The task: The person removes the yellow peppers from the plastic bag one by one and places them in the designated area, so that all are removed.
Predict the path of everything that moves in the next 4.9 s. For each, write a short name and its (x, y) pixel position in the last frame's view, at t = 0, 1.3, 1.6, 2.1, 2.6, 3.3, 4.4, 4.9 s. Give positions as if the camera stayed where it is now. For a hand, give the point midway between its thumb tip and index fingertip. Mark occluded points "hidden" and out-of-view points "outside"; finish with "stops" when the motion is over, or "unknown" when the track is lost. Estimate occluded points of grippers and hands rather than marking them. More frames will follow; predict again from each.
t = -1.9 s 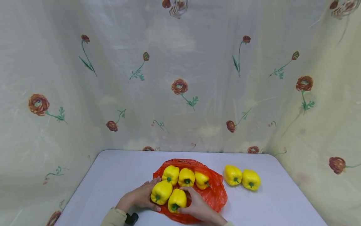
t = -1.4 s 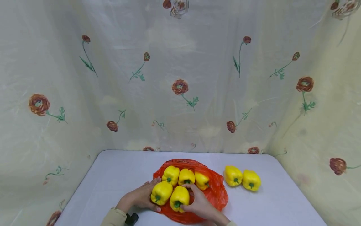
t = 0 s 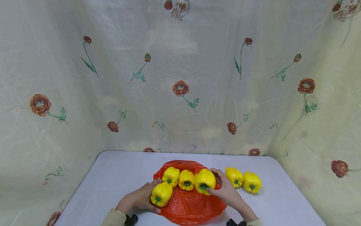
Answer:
yellow bell pepper: (205, 181) (254, 166) (263, 168) (272, 173) (276, 180) (272, 187) stops
right hand: (208, 174) (255, 159) (263, 161) (272, 164) (276, 171) (273, 177) (269, 177) (274, 177)

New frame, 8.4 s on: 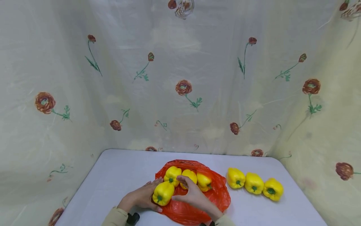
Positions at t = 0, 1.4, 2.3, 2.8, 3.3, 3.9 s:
yellow bell pepper: (164, 193) (162, 194) (165, 194) (172, 191) (188, 178) (205, 170)
right hand: (179, 180) (171, 187) (173, 187) (178, 183) (193, 170) (209, 163)

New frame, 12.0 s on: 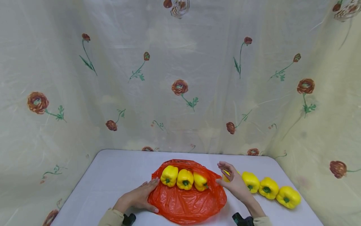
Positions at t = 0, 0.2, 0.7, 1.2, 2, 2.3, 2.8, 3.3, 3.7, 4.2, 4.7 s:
right hand: (219, 166) (212, 169) (207, 172) (203, 172) (207, 173) (207, 172) (206, 172) (203, 176) (203, 178) stops

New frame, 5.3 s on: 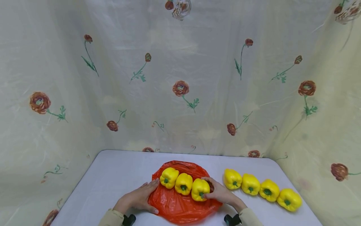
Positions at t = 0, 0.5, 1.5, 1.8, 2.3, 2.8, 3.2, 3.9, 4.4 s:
yellow bell pepper: (200, 190) (201, 190) (206, 188) (211, 187) (226, 188) (236, 195) (240, 200) (241, 204) (240, 204)
right hand: (203, 182) (204, 182) (208, 180) (213, 179) (226, 180) (236, 186) (239, 190) (240, 194) (241, 193)

